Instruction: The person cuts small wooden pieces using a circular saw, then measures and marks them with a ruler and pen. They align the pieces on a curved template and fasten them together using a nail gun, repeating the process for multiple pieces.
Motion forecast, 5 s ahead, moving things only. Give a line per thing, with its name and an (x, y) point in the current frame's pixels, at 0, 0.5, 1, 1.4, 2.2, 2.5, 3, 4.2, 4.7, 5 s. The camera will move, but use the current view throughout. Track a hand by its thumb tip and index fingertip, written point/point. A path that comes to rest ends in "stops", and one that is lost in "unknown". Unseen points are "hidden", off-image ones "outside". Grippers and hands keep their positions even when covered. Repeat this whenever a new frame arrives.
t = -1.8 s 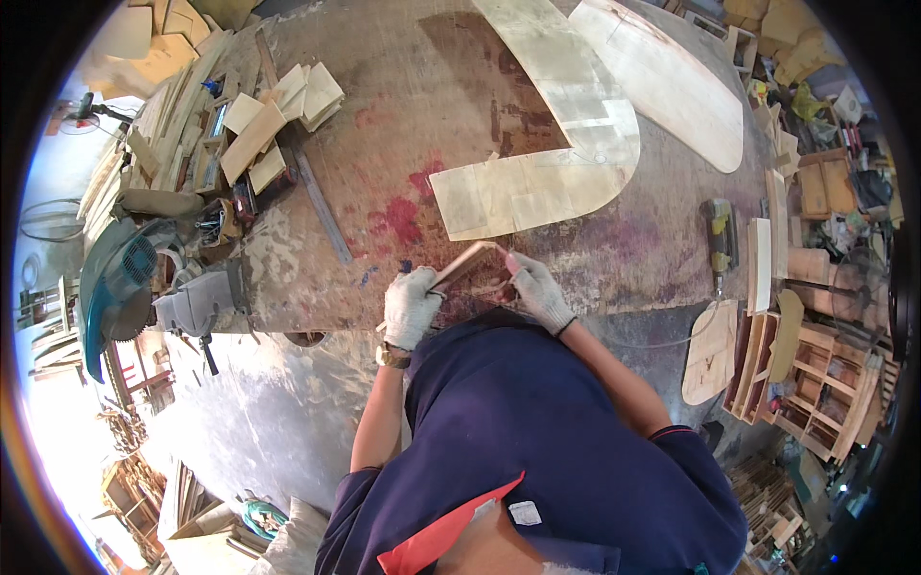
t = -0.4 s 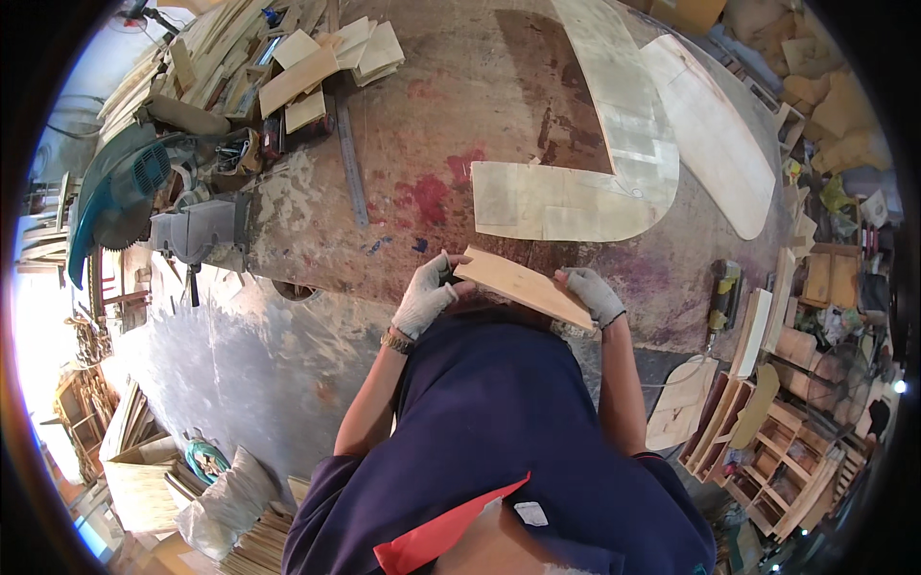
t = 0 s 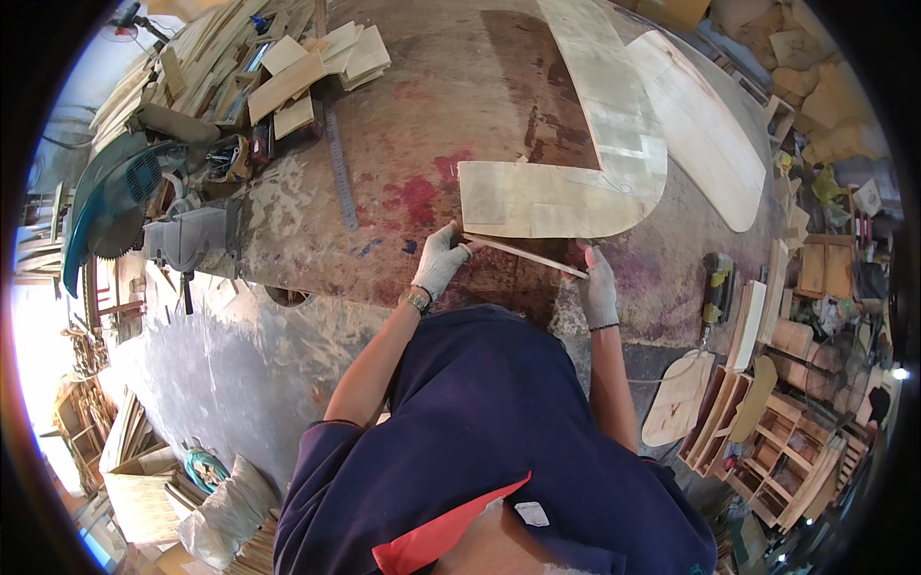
small rectangular wooden board: (525, 256) (524, 247) (524, 247) (523, 254) (521, 257) (520, 258) (520, 261) (484, 294) stops
left hand: (479, 242)/(474, 234) (478, 237)/(476, 231) (477, 232)/(467, 232) (467, 241)/(455, 248) (470, 246)/(463, 243) (465, 249)/(461, 247) (468, 242)/(461, 238) (444, 303)/(443, 292) (428, 301)/(426, 285) (414, 281)/(410, 271)
right hand: (592, 247)/(574, 243) (582, 231)/(581, 237) (568, 248)/(577, 239) (562, 265)/(569, 260) (566, 269)/(574, 264) (565, 270)/(573, 265) (562, 272)/(570, 265) (810, 250)/(844, 220) (819, 259)/(844, 238) (836, 257)/(856, 242)

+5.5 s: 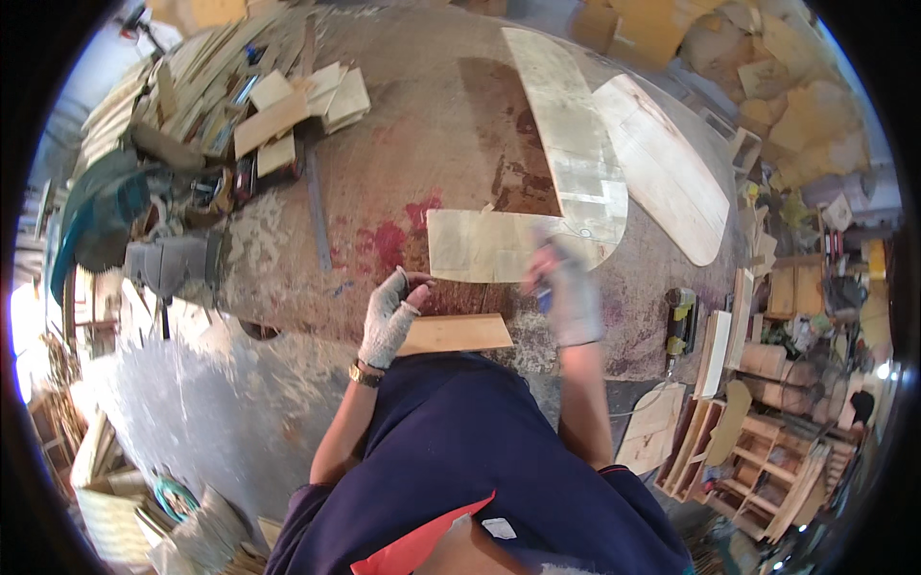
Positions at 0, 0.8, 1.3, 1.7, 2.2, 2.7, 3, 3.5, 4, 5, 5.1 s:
small rectangular wooden board: (455, 333) (455, 333) (455, 333) (459, 319) (458, 317) (458, 318) (458, 313) (454, 316) stops
blue and white pen: (543, 287) (451, 312) (608, 205) (618, 153) (602, 140) (600, 138) (591, 164) (507, 245) (506, 237) stops
left hand: (423, 288)/(426, 278) (387, 264)/(399, 273) (361, 355)/(361, 337) (371, 355)/(385, 340) (371, 361)/(384, 346) (369, 361)/(384, 346) (377, 350)/(372, 353) (390, 348)/(398, 329) stops
right hand: (551, 259)/(541, 267) (447, 311)/(453, 321) (611, 203)/(606, 196) (613, 143)/(609, 142) (599, 131)/(597, 135) (599, 130)/(598, 137) (584, 157)/(580, 157) (488, 233)/(493, 230) (491, 228)/(497, 225) stops

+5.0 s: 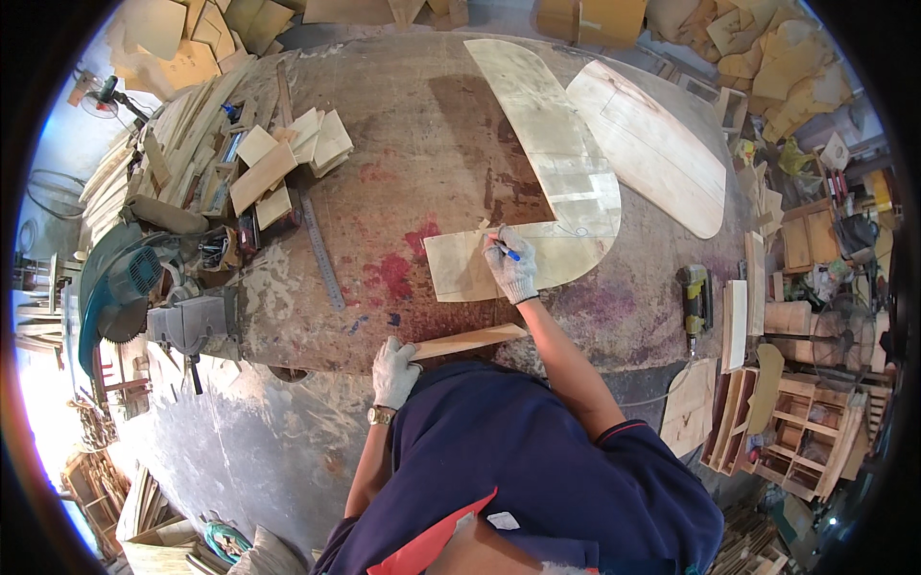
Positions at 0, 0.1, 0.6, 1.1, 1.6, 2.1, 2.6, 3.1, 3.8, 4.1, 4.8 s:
small rectangular wooden board: (466, 341) (467, 341) (465, 341) (421, 336) (424, 338) (409, 339) (403, 342) (404, 346) (464, 338) (486, 300) (496, 294)
blue and white pen: (504, 247) (503, 247) (526, 255) (696, 323) (733, 343) (746, 350) (754, 321) (753, 330) (528, 322) (559, 299) (563, 299)
left hand: (414, 367)/(416, 348) (414, 367)/(415, 349) (412, 366)/(409, 350) (369, 364)/(370, 343) (381, 368)/(375, 360) (369, 371)/(359, 364) (358, 372)/(350, 363) (373, 381)/(343, 362) (411, 368)/(402, 367) (445, 309)/(444, 304) (446, 299)/(444, 296)
right hand: (488, 243)/(491, 235) (489, 242)/(491, 236) (510, 244)/(512, 244) (695, 305)/(695, 307) (732, 335)/(731, 335) (748, 335)/(742, 338) (752, 311)/(750, 315) (752, 318)/(751, 319) (513, 331)/(516, 303) (535, 293)/(541, 286) (544, 290)/(548, 285)

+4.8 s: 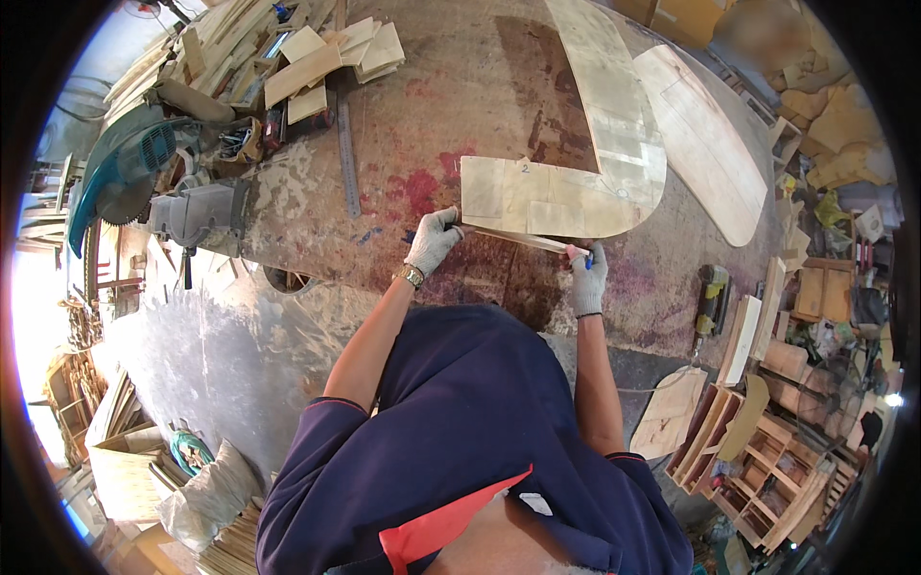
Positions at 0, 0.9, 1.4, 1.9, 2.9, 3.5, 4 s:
blue and white pen: (587, 259) (587, 257) (592, 256) (593, 254) (587, 253) (593, 254) (615, 287)
left hand: (468, 229)/(466, 225) (467, 228)/(454, 231) stops
right hand: (570, 244)/(575, 241) (570, 245)/(575, 240) (573, 242)/(579, 238) (573, 243)/(579, 238) (569, 242)/(576, 236) (575, 243)/(581, 237) (610, 261)/(608, 249)

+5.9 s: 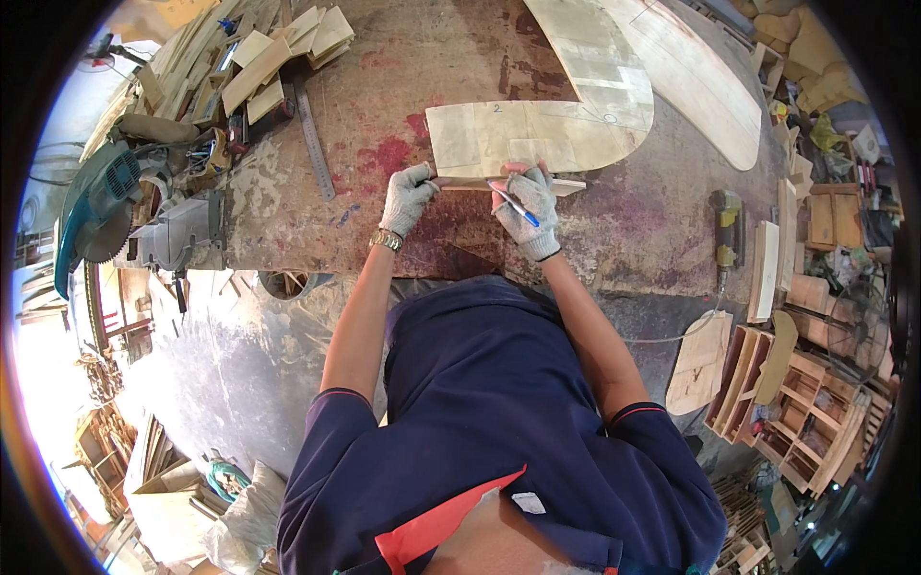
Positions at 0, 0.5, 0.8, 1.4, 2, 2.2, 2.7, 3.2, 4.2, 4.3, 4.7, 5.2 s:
small rectangular wooden board: (504, 185) (503, 180) (503, 180) (503, 181) (503, 181) (504, 181) (507, 179) (512, 182) (492, 218) stops
blue and white pen: (518, 207) (517, 203) (517, 203) (516, 202) (515, 204) (516, 203) (543, 213) (606, 229) (529, 241) (524, 244) (529, 217) (520, 248)
small dark pen cap: hidden hidden hidden hidden hidden hidden hidden hidden (435, 219) (442, 226) (456, 218) (480, 261)
left hand: (444, 178)/(439, 186) (444, 174)/(435, 185) (445, 173)/(436, 185) (444, 175)/(439, 182) (442, 176)/(442, 177) (440, 177)/(444, 174) (441, 177)/(433, 185) (440, 182)/(424, 190) (436, 226)/(444, 217) (447, 225)/(451, 214) (440, 205)/(444, 207) (481, 265)/(481, 271)
right hand: (494, 193)/(496, 188) (494, 190)/(496, 185) (494, 188)/(496, 184) (492, 190)/(497, 187) (493, 190)/(494, 184) (494, 190)/(493, 183) (520, 196)/(524, 190) (600, 206)/(603, 197) (518, 226)/(511, 203) (509, 230)/(502, 209) (513, 200)/(510, 216) (494, 250)/(500, 257)

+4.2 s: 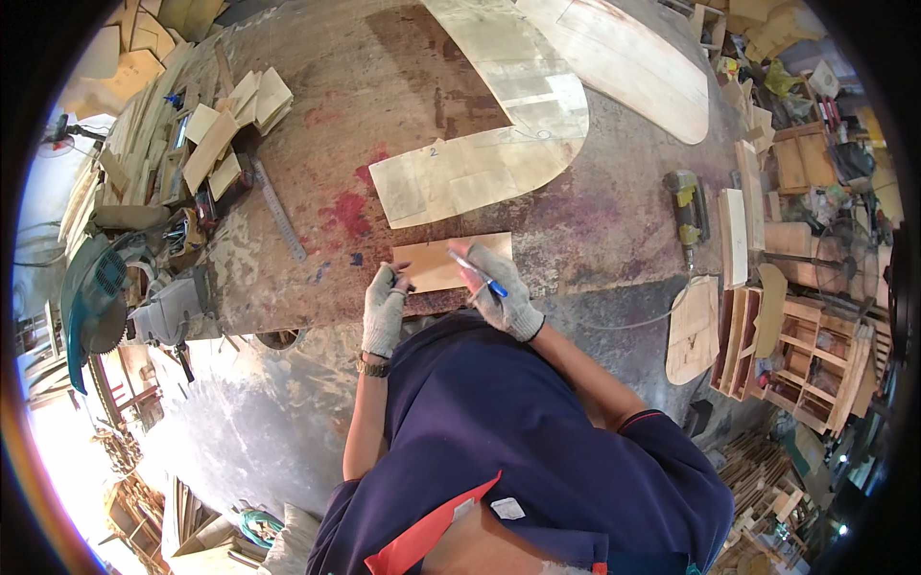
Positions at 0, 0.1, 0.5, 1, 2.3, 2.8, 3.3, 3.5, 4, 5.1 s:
small rectangular wooden board: (449, 262) (449, 262) (449, 262) (449, 262) (362, 328) (252, 440) (181, 323) (165, 324) (181, 313) (195, 289)
blue and white pen: (484, 277) (477, 284) (476, 260) (478, 284) (413, 394) (282, 432) hidden hidden hidden hidden
small dark pen cap: (399, 269) (406, 275) (415, 269) (444, 303) hidden hidden hidden hidden hidden hidden
left hand: (401, 275)/(407, 264) (410, 273)/(412, 262) (398, 260)/(402, 260) (445, 306)/(447, 310) (336, 335)/(321, 282) (235, 437)/(234, 405) (189, 352)/(167, 323) (173, 349)/(176, 330) (197, 333)/(202, 326) (190, 313)/(184, 296)
right hand: (471, 266)/(462, 246) (461, 273)/(451, 256) (458, 248)/(459, 262) (455, 289)/(462, 294) (384, 374)/(392, 360) (270, 437)/(274, 417) outside (219, 573)/(241, 563) (183, 473)/(202, 453) (85, 314)/(87, 286)

